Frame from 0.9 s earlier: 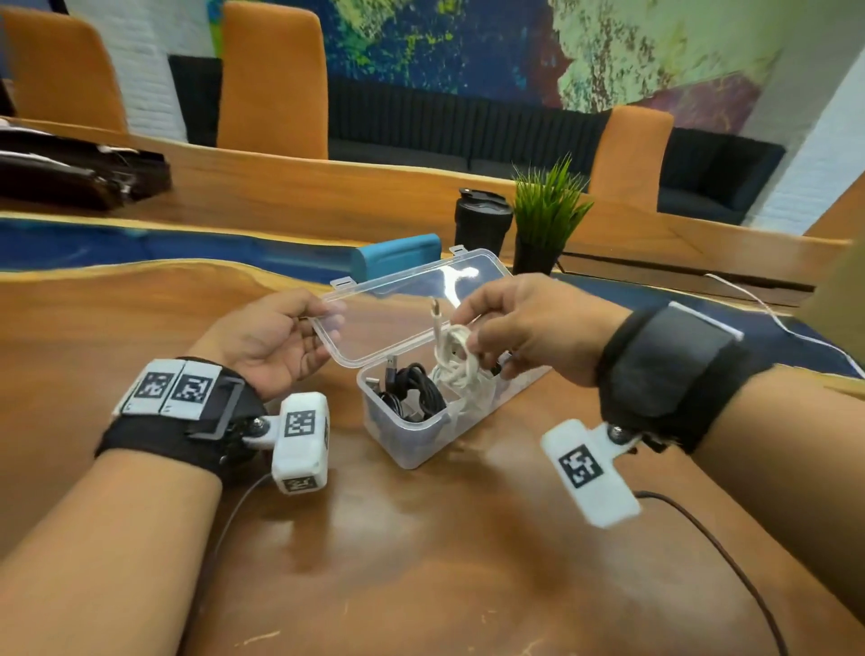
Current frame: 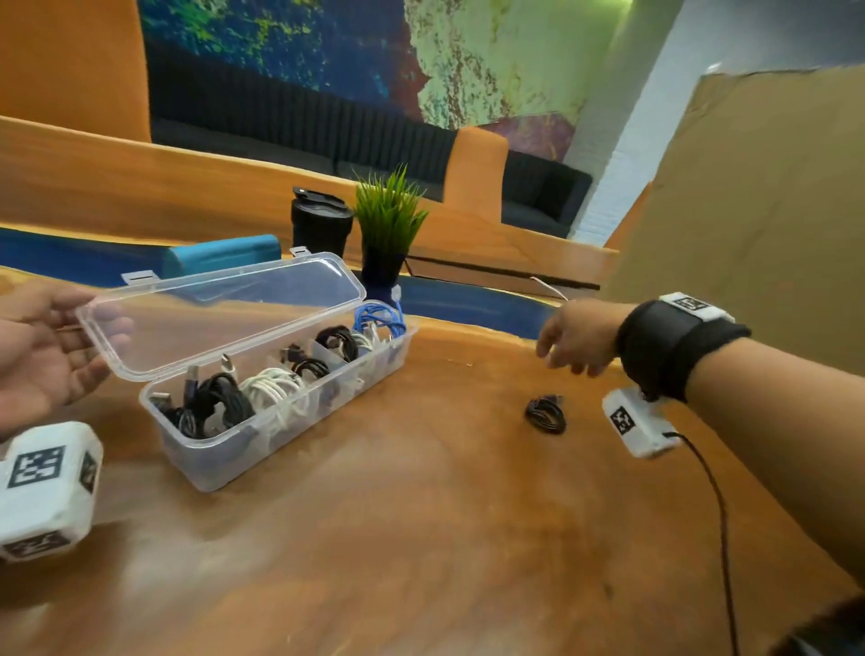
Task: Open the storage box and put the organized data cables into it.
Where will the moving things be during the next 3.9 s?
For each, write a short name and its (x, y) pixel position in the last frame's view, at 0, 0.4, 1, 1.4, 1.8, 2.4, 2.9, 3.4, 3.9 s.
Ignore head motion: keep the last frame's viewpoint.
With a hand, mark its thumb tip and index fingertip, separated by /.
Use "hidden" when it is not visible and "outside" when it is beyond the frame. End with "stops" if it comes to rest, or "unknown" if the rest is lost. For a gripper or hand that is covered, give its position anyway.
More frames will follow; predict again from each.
clear plastic storage box with hinged lid: (275, 379) (280, 377) (270, 379) (268, 381) (280, 384) (346, 369) (370, 389) (378, 395) (373, 397)
small coiled black cable: (546, 414) (528, 409) (344, 327) (334, 362) (339, 384) stops
right hand: (544, 358)/(539, 355) (527, 403)/(529, 399) (338, 312)/(331, 305) (321, 345)/(302, 346) (398, 352)/(396, 353) (451, 347)/(446, 329) (468, 369)/(470, 362) (508, 394)/(475, 370) (518, 418)/(485, 405)

